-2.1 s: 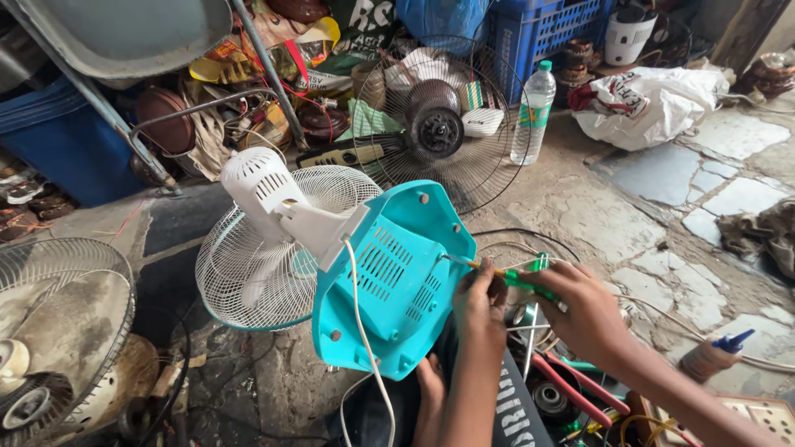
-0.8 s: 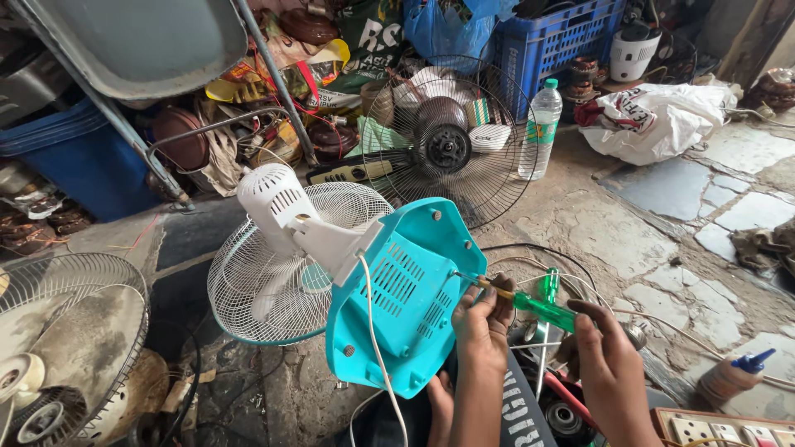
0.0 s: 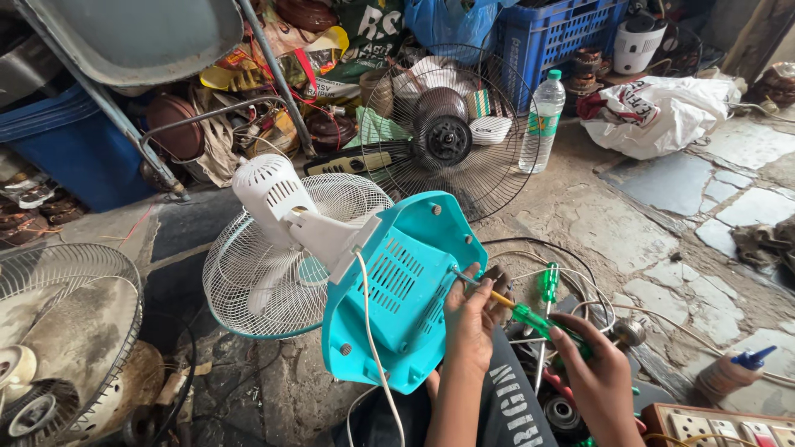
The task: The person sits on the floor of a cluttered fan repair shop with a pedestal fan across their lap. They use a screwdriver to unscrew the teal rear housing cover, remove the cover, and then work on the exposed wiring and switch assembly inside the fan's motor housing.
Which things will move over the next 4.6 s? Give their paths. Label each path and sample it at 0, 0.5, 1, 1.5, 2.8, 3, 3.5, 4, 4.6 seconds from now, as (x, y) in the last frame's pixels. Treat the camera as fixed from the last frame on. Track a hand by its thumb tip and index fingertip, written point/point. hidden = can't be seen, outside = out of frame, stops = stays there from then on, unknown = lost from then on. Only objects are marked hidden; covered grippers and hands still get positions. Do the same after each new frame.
green-handled screwdriver with yellow shaft: (522, 313) (519, 310) (518, 300) (522, 295) (557, 409) (455, 418) (446, 424) (444, 431) (439, 443)
left hand: (488, 282)/(478, 265) (489, 281)/(479, 270) (496, 281)/(484, 283) (485, 284)/(475, 269) outside (252, 413)/(242, 417) (251, 372)/(244, 371) (425, 374)/(382, 337) (392, 358)/(378, 351)
right hand: (557, 337)/(553, 322) (562, 339)/(555, 327) (552, 333)/(549, 323) (564, 327)/(567, 307) (589, 378)/(579, 361) (533, 394)/(523, 384) (532, 415)/(521, 399) (474, 282)/(480, 259) (463, 296)/(471, 285)

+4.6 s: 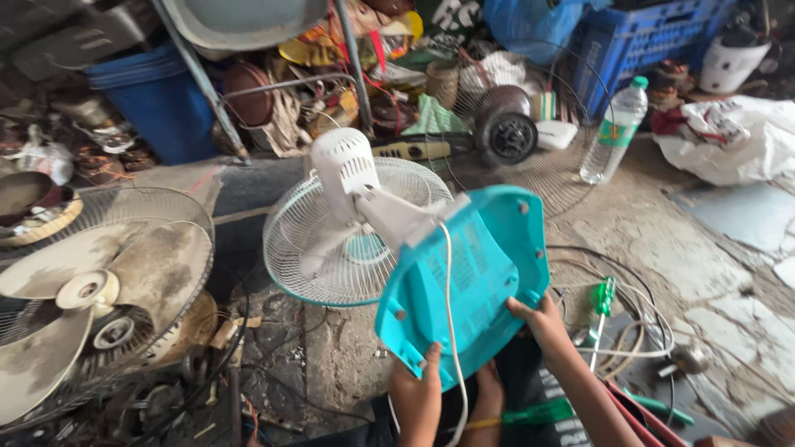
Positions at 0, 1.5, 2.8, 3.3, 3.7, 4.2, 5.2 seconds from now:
teal plastic fan cover: (465, 283) (467, 286) (562, 278) (614, 280) (618, 240) (614, 261) (614, 261)
left hand: (436, 343)/(420, 334) (429, 349)/(424, 344) (380, 209)/(390, 199) (379, 221)/(396, 213) (410, 292)/(428, 281) (418, 322)/(441, 310) (406, 352)/(406, 338)
right hand: (509, 296)/(517, 287) (513, 317)/(492, 314) (628, 348)/(612, 359) (629, 365)/(631, 373) (671, 343)/(622, 325) (561, 387)/(531, 355) (532, 387)/(524, 359)

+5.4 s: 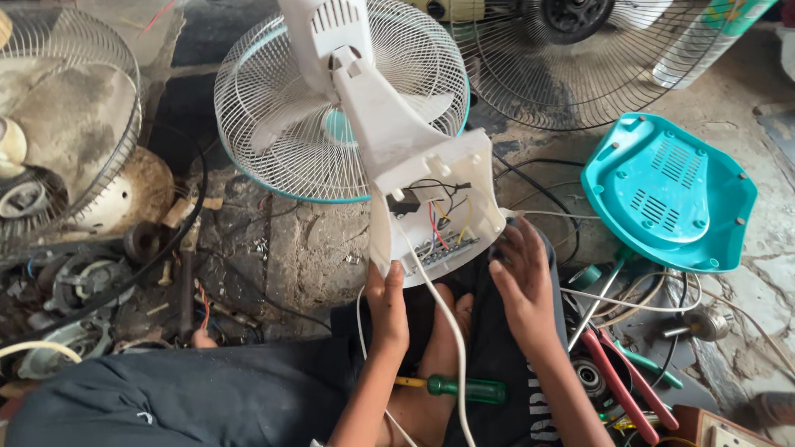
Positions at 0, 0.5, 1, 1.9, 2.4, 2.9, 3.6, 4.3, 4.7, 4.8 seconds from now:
white table fan with teal-rimmed grille: (355, 102) (364, 118) (363, 121) (362, 123) (363, 124) (365, 125) (363, 120) (367, 109) (377, 106) (378, 99)
green-handled screwdriver with yellow shaft: (442, 385) (442, 385) (442, 385) (442, 385) (442, 385) (442, 385) (442, 385) (457, 387) (545, 359) (534, 358)
left hand: (394, 265)/(390, 242) (427, 282)/(411, 251) (426, 291)/(412, 252) (425, 281)/(421, 249) (431, 281)/(429, 254) (441, 297)/(439, 257) (438, 294)/(438, 255) (438, 282)/(431, 255) (467, 286)/(458, 262) (464, 287)/(455, 269)
right hand: (496, 268)/(521, 222) (504, 268)/(518, 230) (506, 269)/(520, 233) (482, 280)/(514, 229) (480, 280)/(515, 228) (493, 281)/(518, 230) (496, 286)/(514, 232) (502, 417)/(497, 376) (582, 384)/(575, 361) (570, 383)/(561, 361)

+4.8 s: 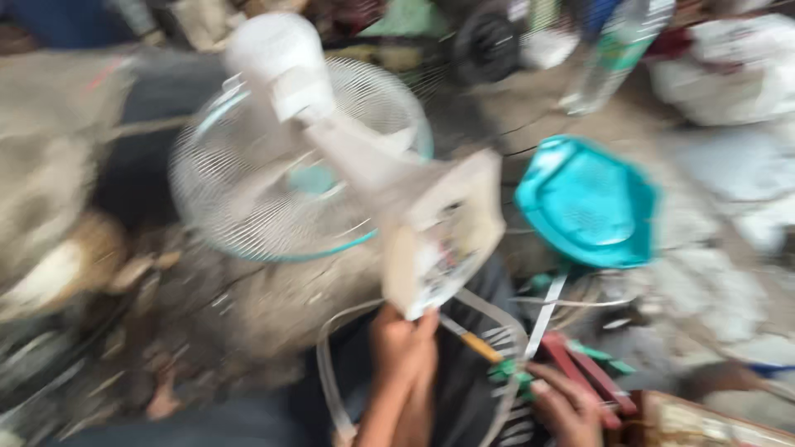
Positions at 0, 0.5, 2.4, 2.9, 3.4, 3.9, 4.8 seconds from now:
green-handled screwdriver with yellow shaft: (504, 368) (495, 361) hidden hidden (498, 349) (492, 362) (482, 365)
right hand: (542, 386)/(531, 368) (525, 377)/(509, 362) unknown

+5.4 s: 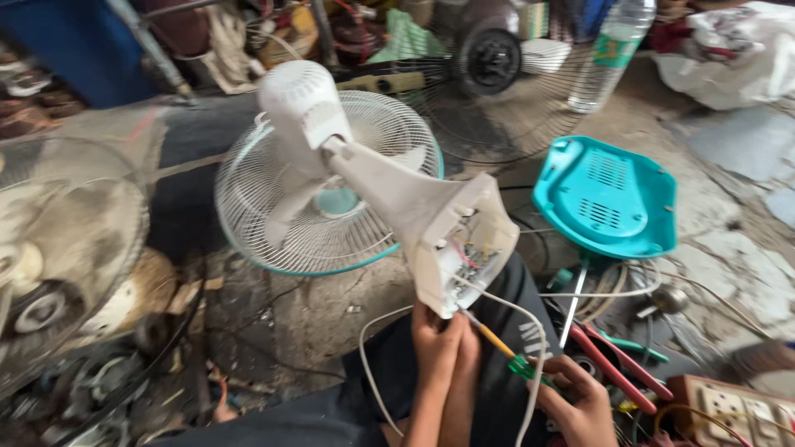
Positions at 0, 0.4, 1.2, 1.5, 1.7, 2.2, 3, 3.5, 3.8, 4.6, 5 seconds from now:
green-handled screwdriver with yellow shaft: (519, 365) (524, 364) (524, 362) (518, 367) (517, 368) (518, 367) (548, 327) (544, 327) (545, 328) (558, 317) (559, 317)
left hand: (462, 305)/(443, 274) (464, 302)/(446, 276) (464, 303)/(445, 276) (465, 304)/(444, 276) (463, 305)/(444, 277) (461, 309)/(445, 283) (461, 313)/(444, 293) stops
right hand: (534, 386)/(533, 367) (538, 386)/(539, 365) (543, 371)/(534, 359) (532, 376)/(521, 379) (526, 382)/(524, 381) (521, 386)/(524, 350) (552, 344)/(552, 314) (548, 343)/(548, 316) (548, 345)/(547, 316) (570, 326)/(556, 335) (565, 337)/(569, 319)

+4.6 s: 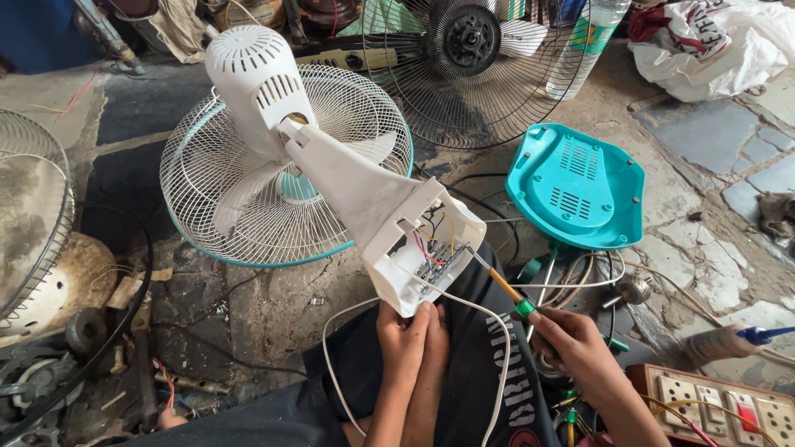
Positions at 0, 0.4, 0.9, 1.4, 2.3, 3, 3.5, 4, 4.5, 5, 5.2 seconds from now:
white table fan with teal-rimmed grille: (308, 154) (307, 154) (307, 153) (311, 151) (310, 152) (310, 153) (309, 154) (307, 160) (307, 157) (299, 167) (301, 165)
green-handled screwdriver with yellow shaft: (524, 307) (525, 307) (524, 308) (533, 326) (533, 324) (535, 325) (506, 221) (487, 227) (486, 227) (473, 229) (472, 231)
left hand: (425, 304)/(413, 284) (424, 304)/(413, 284) (426, 303)/(412, 281) (428, 307)/(426, 289) (428, 310)/(426, 278) (399, 270)/(413, 256) (397, 271)/(410, 255) (388, 282)/(398, 262) (387, 281)/(400, 263) (394, 285)/(409, 271) (394, 284)/(410, 270)
right hand: (535, 316)/(522, 325) (530, 327)/(535, 309) (529, 324)/(533, 306) (538, 340)/(529, 331) (538, 336)/(530, 326) (541, 340)/(532, 331) (493, 227)/(495, 219) (475, 230)/(472, 226) (473, 230)/(471, 225) (459, 229)/(458, 225) (461, 231)/(458, 225)

